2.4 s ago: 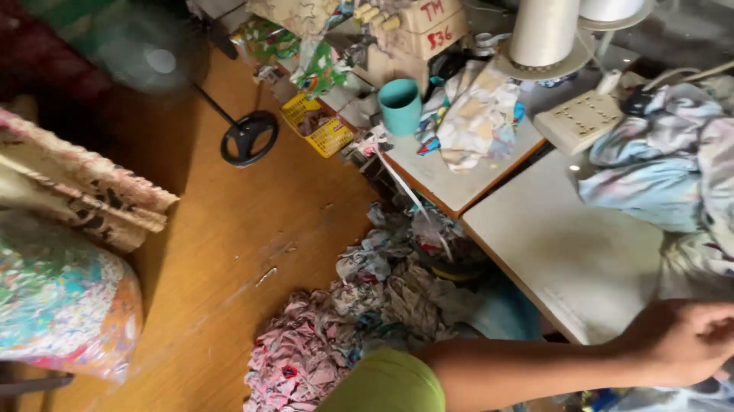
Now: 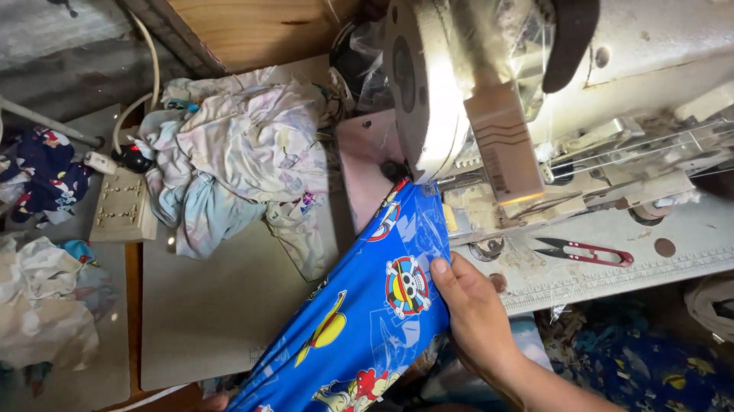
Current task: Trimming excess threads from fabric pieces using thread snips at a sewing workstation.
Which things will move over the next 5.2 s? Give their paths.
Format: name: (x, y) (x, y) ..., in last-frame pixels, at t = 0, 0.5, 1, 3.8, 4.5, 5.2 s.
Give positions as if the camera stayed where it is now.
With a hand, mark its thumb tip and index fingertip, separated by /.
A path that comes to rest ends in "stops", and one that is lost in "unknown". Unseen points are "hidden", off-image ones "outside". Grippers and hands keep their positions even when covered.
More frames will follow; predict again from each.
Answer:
blue cartoon-print fabric garment: (356, 309) (369, 301) (374, 294) (347, 292) (348, 272) (343, 259)
right hand: (436, 263)/(416, 267) (438, 272)/(416, 275) (437, 268)/(420, 277) (440, 258)/(416, 248) (437, 246)/(421, 269) (440, 250)/(422, 252)

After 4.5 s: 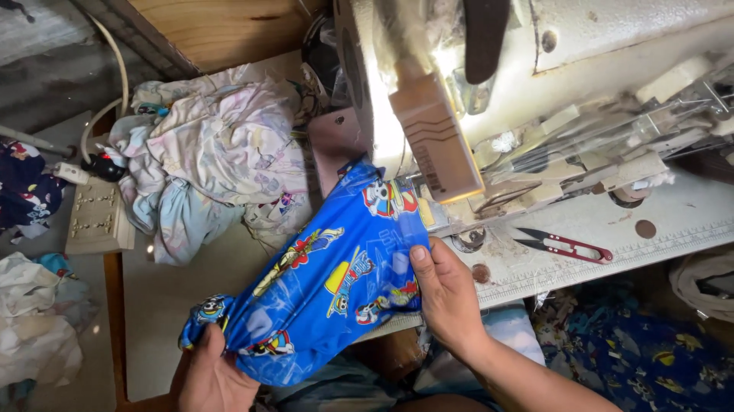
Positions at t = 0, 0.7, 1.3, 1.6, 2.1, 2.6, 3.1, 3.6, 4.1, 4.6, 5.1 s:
blue cartoon-print fabric garment: (327, 280) (321, 267) (319, 256) (337, 219) (308, 224) (301, 202) (290, 277) (285, 279) (285, 282) stops
red thread snips: (567, 246) (567, 246) (567, 246) (567, 246) (567, 246) (579, 260) (510, 248) (396, 281) (432, 324) (438, 327) (449, 295)
left hand: (209, 323)/(246, 294) (189, 322)/(235, 295) (202, 310)/(231, 286) (264, 256)/(249, 245) (383, 175)/(379, 170) (265, 120)/(248, 115) (332, 282)/(333, 275) (359, 300)/(342, 274) (353, 341)/(357, 362) (362, 348)/(366, 367) (365, 349)/(394, 338)
right hand: (417, 249)/(402, 273) (421, 253)/(403, 255) (421, 248)/(404, 255) (607, 326)/(582, 306) unknown

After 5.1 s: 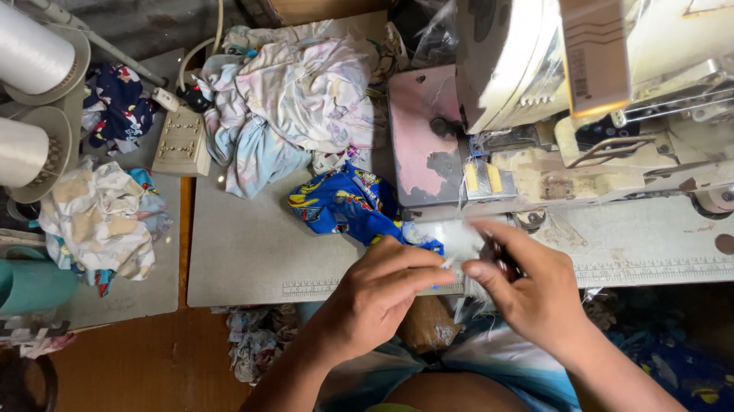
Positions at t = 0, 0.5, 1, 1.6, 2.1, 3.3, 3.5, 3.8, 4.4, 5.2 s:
blue cartoon-print fabric garment: (356, 212) (350, 211) (350, 216) (348, 215) (351, 215) (352, 222) (354, 224) (356, 224) (366, 225) (369, 232)
red thread snips: (500, 256) (466, 271) (472, 238) (432, 284) (456, 285) (458, 283) (465, 288) (492, 263) (413, 298) (427, 304)
left hand: (423, 277)/(452, 272) (404, 273)/(438, 246) (381, 274)/(411, 252) (390, 272)/(397, 254) (382, 261)/(386, 236) (397, 284)/(406, 249) (413, 303)/(420, 256) (372, 279)/(370, 298) (336, 268)/(345, 275) (373, 298)/(377, 290)
right hand: (467, 272)/(472, 227) (441, 284)/(439, 262) (466, 247)/(458, 243) (421, 291)/(415, 269) (439, 296)/(440, 273) (445, 295)/(442, 274) (430, 295)/(435, 290) (465, 260)/(469, 280) (397, 298)/(398, 295) (425, 316)/(432, 291)

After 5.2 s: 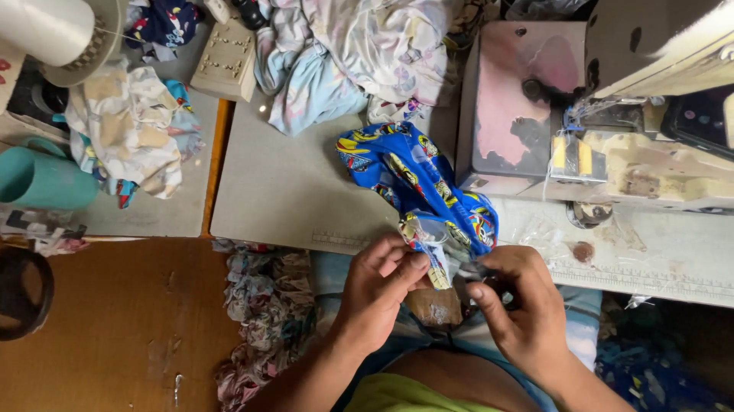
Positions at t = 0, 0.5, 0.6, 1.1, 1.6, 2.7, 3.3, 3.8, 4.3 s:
blue cartoon-print fabric garment: (422, 192) (420, 192) (420, 193) (419, 190) (420, 191) (421, 192) (417, 194) (421, 201) (455, 228)
red thread snips: (487, 276) (494, 289) (495, 290) (496, 291) (498, 288) (495, 291) (558, 266) (725, 245) (725, 245)
left hand: (424, 260)/(426, 254) (444, 274)/(435, 260) (443, 275)/(437, 255) (453, 280)/(445, 261) (458, 287)/(449, 267) (467, 297)/(463, 276) (458, 294)/(458, 278) (350, 149)/(324, 129) (454, 254)/(486, 244)
right hand: (477, 289)/(485, 265) (476, 299)/(486, 271) (478, 304)/(486, 278) (476, 302)/(483, 276) (482, 300)/(487, 274) (490, 295)/(490, 273) (557, 278)/(563, 263) unknown

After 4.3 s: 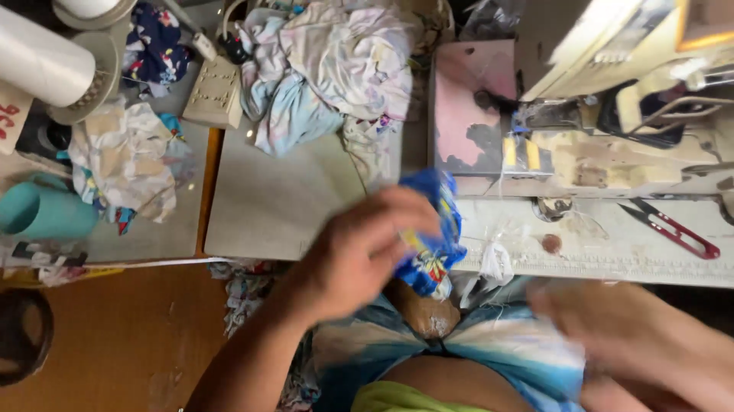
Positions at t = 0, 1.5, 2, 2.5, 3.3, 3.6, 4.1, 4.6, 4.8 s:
blue cartoon-print fabric garment: (427, 231) (402, 176) (451, 202) (448, 206) (446, 200) (442, 172) (437, 216) (428, 219) (426, 216)
left hand: (415, 248)/(436, 234) (459, 56)/(452, 61) (487, 95)/(503, 82) (487, 94)/(507, 70) (472, 59)/(496, 38) (494, 25)/(482, 32) (396, 273)/(394, 198) (345, 243)/(349, 202) (348, 231)/(351, 189)
right hand: (594, 386)/(546, 341) (463, 227)/(457, 216) (528, 247)/(520, 242) (512, 252)/(504, 249) (503, 253)/(502, 246) (510, 202)/(505, 199) (540, 217)/(528, 251) (505, 289)/(499, 275) (502, 276)/(497, 261)

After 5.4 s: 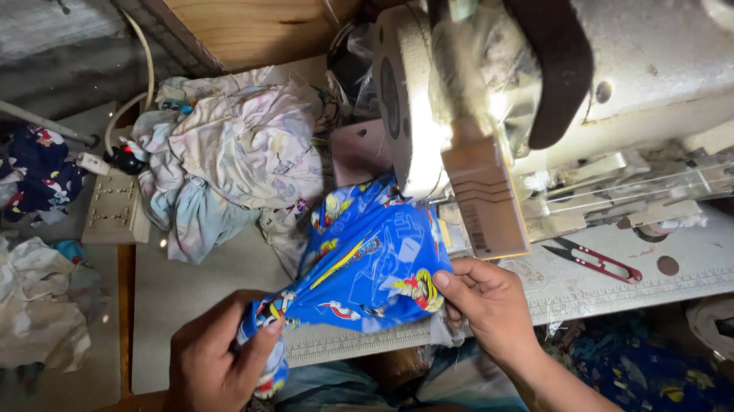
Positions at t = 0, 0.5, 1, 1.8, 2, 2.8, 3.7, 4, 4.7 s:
blue cartoon-print fabric garment: (361, 265) (360, 270) (372, 270) (376, 253) (377, 249) (387, 229) (368, 280) (365, 274) (358, 277)
left hand: (272, 322)/(273, 313) (277, 325)/(275, 337) (262, 298)/(252, 271) (404, 260)/(418, 251) (401, 263)/(418, 247) (402, 221)/(407, 200) (258, 339)/(259, 277) (262, 317)/(254, 264) (273, 347)/(297, 345)
right hand: (438, 277)/(434, 282) (444, 273)/(437, 269) (440, 294)/(438, 287) (444, 306)/(439, 295) (443, 311)/(440, 295) (447, 265)/(469, 260) (457, 339)/(463, 304) (453, 326)/(470, 303) (444, 268)/(464, 262)

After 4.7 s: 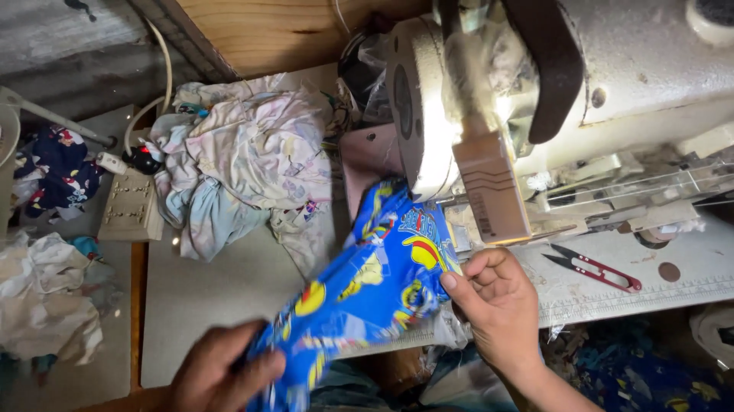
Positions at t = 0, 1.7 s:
blue cartoon-print fabric garment: (361, 286) (342, 234)
left hand: (277, 354)/(300, 353) (380, 186)/(379, 180)

